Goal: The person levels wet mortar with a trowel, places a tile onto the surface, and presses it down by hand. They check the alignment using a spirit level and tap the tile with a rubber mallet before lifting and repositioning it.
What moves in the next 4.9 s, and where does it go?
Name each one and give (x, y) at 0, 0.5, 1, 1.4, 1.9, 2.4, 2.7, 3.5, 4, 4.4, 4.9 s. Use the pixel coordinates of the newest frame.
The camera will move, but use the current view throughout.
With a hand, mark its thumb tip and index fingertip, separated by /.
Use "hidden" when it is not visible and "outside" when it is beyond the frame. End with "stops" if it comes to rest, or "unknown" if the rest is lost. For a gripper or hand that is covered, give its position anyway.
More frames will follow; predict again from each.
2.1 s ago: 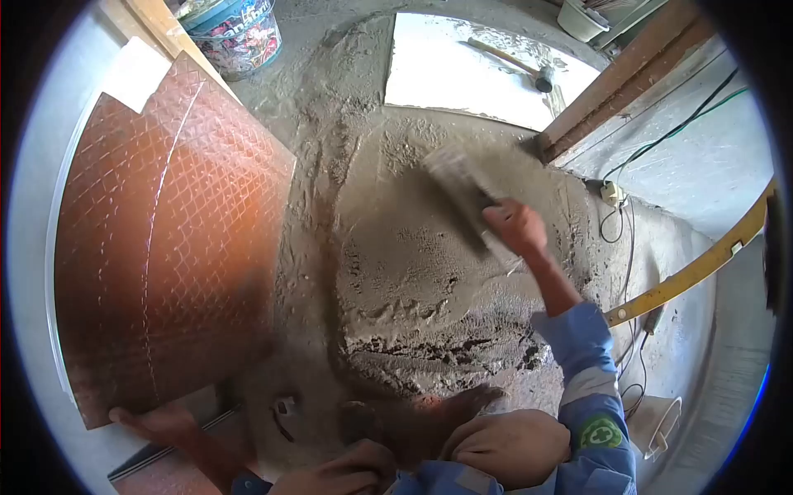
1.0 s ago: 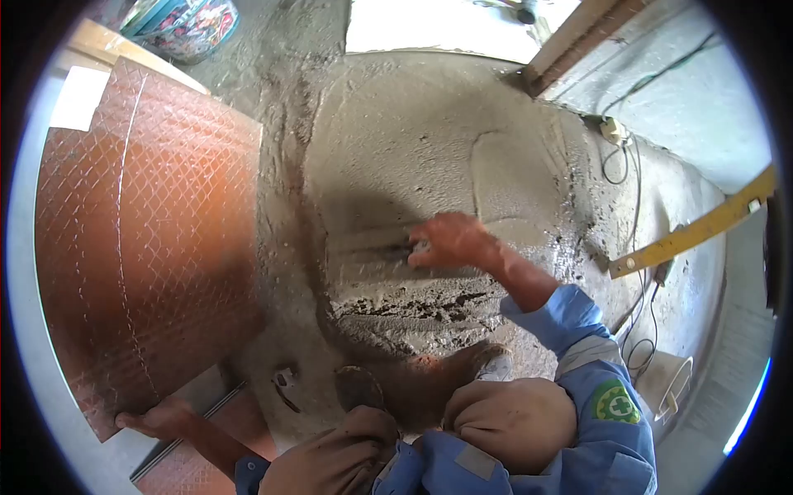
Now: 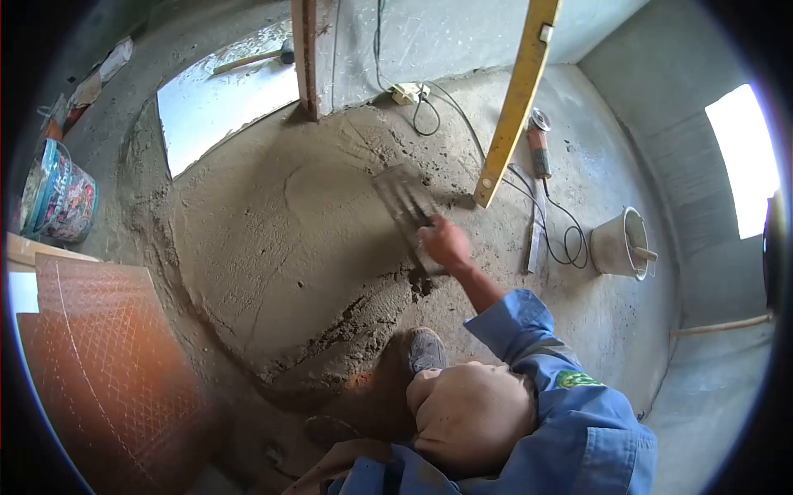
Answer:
rectangular mortar trowel: (411, 220) (286, 338) (315, 196) (343, 191) (200, 206) (218, 263) (222, 276) (255, 321) (238, 274) (264, 182) (257, 189)
notched white tile with terracotta back: (109, 365) (110, 381) stops
right hand: (427, 231)/(438, 224) (300, 332)/(303, 319) (330, 205)/(340, 198) (349, 188)/(358, 175) (199, 202)/(208, 191) (220, 260)/(222, 249) (223, 264)/(226, 251) (261, 322)/(259, 307) (244, 278)/(249, 264) (267, 183)/(282, 177) (258, 186)/(269, 182)

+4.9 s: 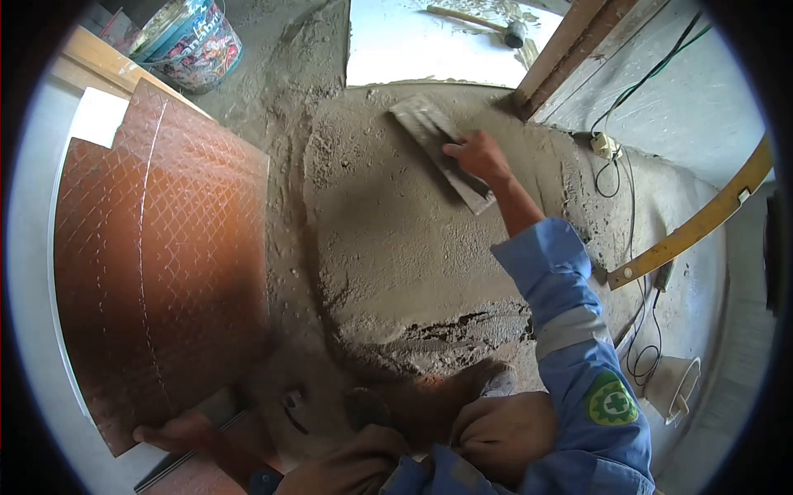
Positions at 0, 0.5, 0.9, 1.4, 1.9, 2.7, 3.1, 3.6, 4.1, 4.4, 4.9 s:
rectangular mortar trowel: (444, 152) (412, 283) (501, 236) (429, 303) (538, 266) (545, 233) (535, 203) (412, 150) (349, 170) (366, 136) (359, 269)
right hand: (449, 151)/(457, 152) (419, 281)/(422, 261) (505, 240)/(510, 236) (419, 310)/(424, 294) (533, 281)/(543, 270) (548, 239)/(555, 239) (534, 202)/(539, 204) (419, 147)/(430, 147) (372, 168)/(377, 161) (382, 137)/(389, 132) (377, 271)/(377, 253)

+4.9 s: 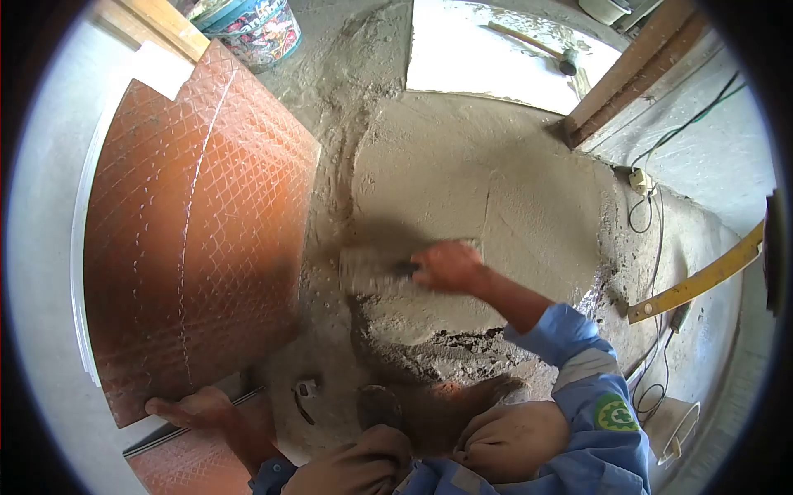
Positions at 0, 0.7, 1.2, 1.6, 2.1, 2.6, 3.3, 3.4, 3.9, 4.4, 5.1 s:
rectangular mortar trowel: (406, 267) (592, 242) (499, 315) (492, 273) (600, 359) (594, 387) stops
notched white tile with terracotta back: (198, 235) (203, 233) (213, 223) (207, 233) (205, 244) (204, 276) (388, 277) (398, 274) (419, 261) (450, 254) (506, 214)
left hand: (144, 408)/(137, 378) (150, 412)/(142, 375) (147, 397)/(147, 365) (150, 402)/(148, 368) (155, 412)/(143, 374) (198, 437)/(185, 385) (287, 314)/(298, 324) (293, 314)/(300, 328) (301, 303)/(304, 324) (313, 299)/(324, 317) (381, 254)/(383, 277)
right hand: (418, 273)/(419, 256) (593, 244)/(599, 247) (502, 331)/(508, 321) (496, 283)/(496, 280) (591, 372)/(599, 371) (319, 465)/(335, 366) (426, 429)/(435, 387) (465, 392)/(470, 381) (535, 316)/(522, 334) (576, 295)/(558, 311) (599, 252)/(589, 271)

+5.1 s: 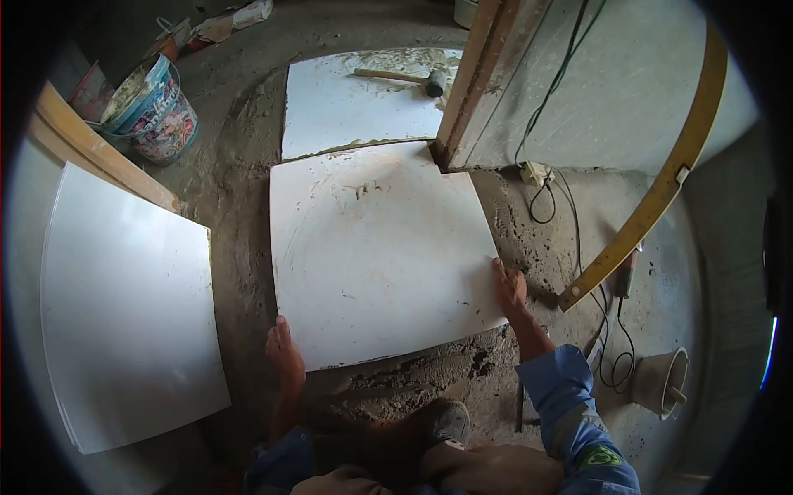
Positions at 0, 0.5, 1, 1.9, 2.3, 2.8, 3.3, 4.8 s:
notched white tile with terracotta back: (384, 254) (379, 248) (380, 245) (382, 246) (385, 249) (387, 250) (395, 247) (385, 229)
left hand: (278, 318)/(289, 337) (282, 315)/(292, 334) (283, 310)/(293, 331) (296, 310)/(292, 332) (304, 316)/(293, 331) (298, 321)/(273, 303) (384, 326)/(371, 281) (420, 247)/(402, 188)
right hand: (496, 258)/(496, 278) (498, 254)/(500, 278) (500, 254)/(504, 281) (503, 253)/(505, 271) (502, 257)/(505, 262) (549, 224)/(552, 218) (555, 220)/(564, 202) (446, 229)/(473, 201)

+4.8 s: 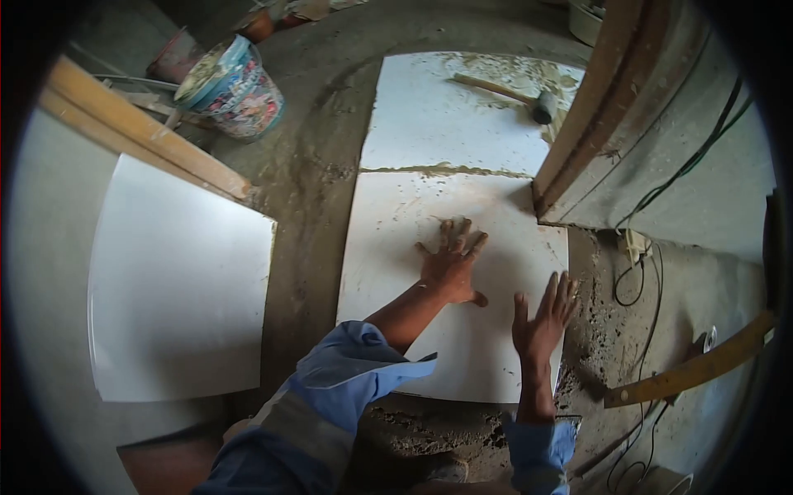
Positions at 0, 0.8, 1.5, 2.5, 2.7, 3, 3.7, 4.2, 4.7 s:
notched white tile with terracotta back: (449, 282) (459, 297) (442, 294) (421, 264) (423, 269) (424, 275) (444, 281) (452, 281) (455, 286)
left hand: (482, 308)/(482, 235) (417, 339)/(385, 272) (414, 336)/(372, 279) (404, 267)/(380, 225) (406, 268)/(380, 225) (403, 268)/(376, 225) (386, 319)/(367, 277) (382, 347)/(368, 309) (508, 229)/(494, 187)
right hand: (516, 298)/(554, 273) (469, 343)/(500, 307) (477, 322)/(515, 289) (493, 256)/(538, 240) (481, 253)/(529, 235) (476, 250)/(527, 231) (531, 369)/(561, 369) (540, 361)/(560, 369) (539, 361)/(562, 364)

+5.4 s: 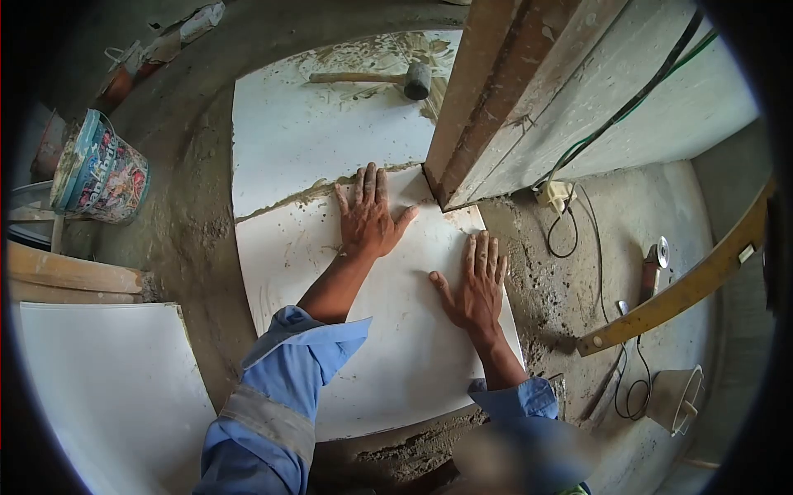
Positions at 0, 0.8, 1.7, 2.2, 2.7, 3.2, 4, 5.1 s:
notched white tile with terracotta back: (378, 303) (380, 306) (374, 306) (364, 305) (367, 312) (374, 320) stops
yellow spirit level: (709, 271) (709, 271) (709, 271) (709, 271) (709, 271) (709, 271) (697, 413) (286, 265)
left hand: (414, 211)/(378, 171) (414, 211)/(378, 170) (393, 220)/(347, 177) (288, 243)/(247, 209) (384, 258)/(351, 200) (410, 306)/(398, 238) (335, 402)/(341, 344) unknown

